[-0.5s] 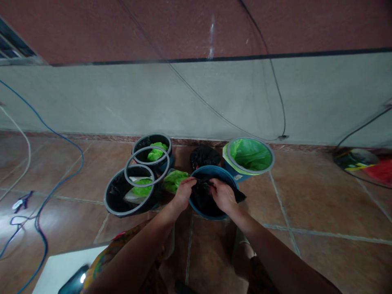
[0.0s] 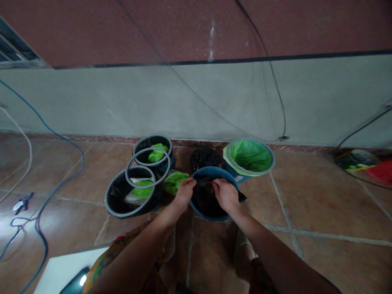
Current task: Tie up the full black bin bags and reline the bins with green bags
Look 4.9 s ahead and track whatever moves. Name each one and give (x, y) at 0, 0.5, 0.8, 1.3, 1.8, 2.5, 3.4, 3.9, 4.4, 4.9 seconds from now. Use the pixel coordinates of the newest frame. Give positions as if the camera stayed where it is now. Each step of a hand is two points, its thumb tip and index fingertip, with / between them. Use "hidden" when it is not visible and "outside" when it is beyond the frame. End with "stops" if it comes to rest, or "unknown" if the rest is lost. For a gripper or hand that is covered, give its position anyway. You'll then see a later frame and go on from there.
black bin bag with red drawstring: (209, 199) (212, 195) (214, 199) (215, 197) (213, 192) (215, 193) (213, 194) (215, 196) stops
left hand: (196, 182)/(198, 186) (200, 186)/(202, 175) (214, 191)/(216, 182) (218, 186)/(222, 192) (197, 174)/(198, 181) (201, 169)/(202, 175) (208, 183)/(209, 189) (207, 175)/(207, 182) stops
right hand: (215, 184)/(213, 186) (223, 172)/(218, 170) (219, 174)/(215, 172) (221, 169)/(220, 169) (247, 160)/(250, 159) (255, 153)/(238, 166) (223, 197)/(219, 176) (227, 188)/(228, 193) (222, 184)/(220, 182) (242, 169)/(238, 173)

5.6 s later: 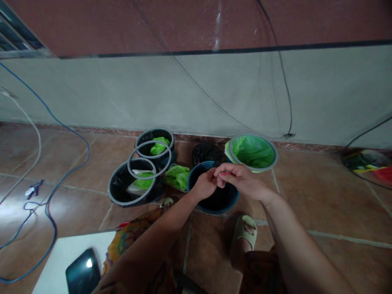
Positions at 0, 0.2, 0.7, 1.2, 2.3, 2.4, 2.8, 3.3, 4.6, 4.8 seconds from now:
left hand: (219, 178)/(223, 178) (224, 182)/(225, 182) (215, 171)/(219, 178) (213, 182)/(217, 178) (206, 176)/(202, 180) (202, 177)/(200, 181) (211, 171)/(211, 176) (216, 180)/(216, 183) (212, 174)/(212, 174) (213, 175)/(212, 177)
right hand: (219, 175)/(215, 178) (215, 175)/(210, 172) (223, 177)/(223, 186) (219, 173)/(210, 175) (228, 175)/(224, 177) unknown

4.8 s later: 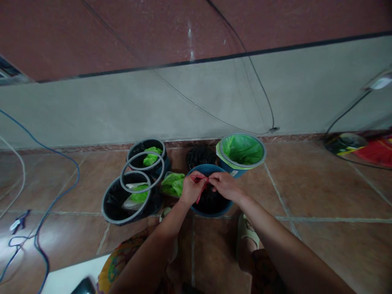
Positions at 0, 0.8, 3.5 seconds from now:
black bin bag with red drawstring: (211, 200) (209, 201) (188, 164)
green bin bag: (173, 185) (173, 185) (181, 186)
right hand: (210, 179)/(208, 185) (211, 187)/(209, 191) (188, 161)/(188, 156)

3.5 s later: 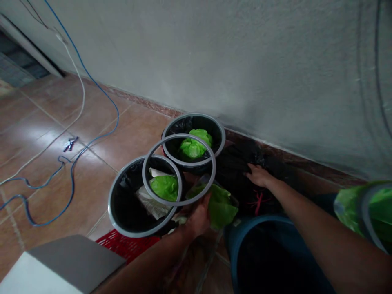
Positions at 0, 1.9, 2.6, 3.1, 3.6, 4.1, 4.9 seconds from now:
black bin bag with red drawstring: (240, 176) (251, 176) stops

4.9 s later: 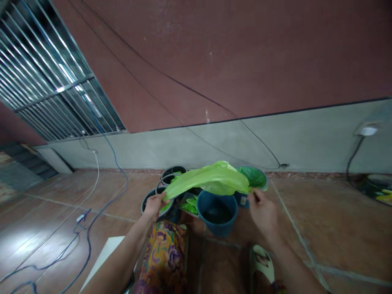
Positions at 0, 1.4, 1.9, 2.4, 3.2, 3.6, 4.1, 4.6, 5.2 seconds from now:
green bin bag: (211, 179) (198, 208) (226, 190) (232, 202) (214, 204) (217, 207) stops
right hand: (250, 193)/(248, 192) (217, 203)/(214, 203) (230, 192)/(235, 192) (220, 212)/(221, 206) (226, 192)/(230, 188) (219, 192)/(221, 191) (225, 194)/(227, 192) (222, 188)/(223, 190) (228, 187)/(229, 191)

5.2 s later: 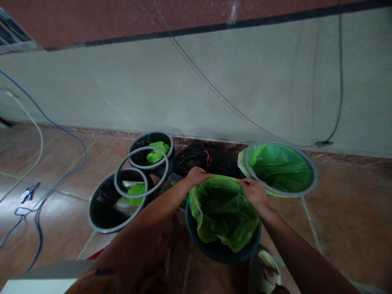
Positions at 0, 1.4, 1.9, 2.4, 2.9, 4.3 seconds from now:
green bin bag: (223, 213) (221, 212) (220, 214) (225, 218) (228, 202) (228, 209)
left hand: (211, 176)/(208, 181) (185, 214)/(186, 212) (188, 226)/(190, 220) (195, 235)/(191, 231) (189, 203)/(187, 203) (203, 239)/(202, 233)
right hand: (239, 180)/(239, 183) (259, 208)/(260, 212) (255, 206)/(248, 202) (263, 224)/(257, 219) (267, 218)/(271, 221) (249, 245)/(249, 239)

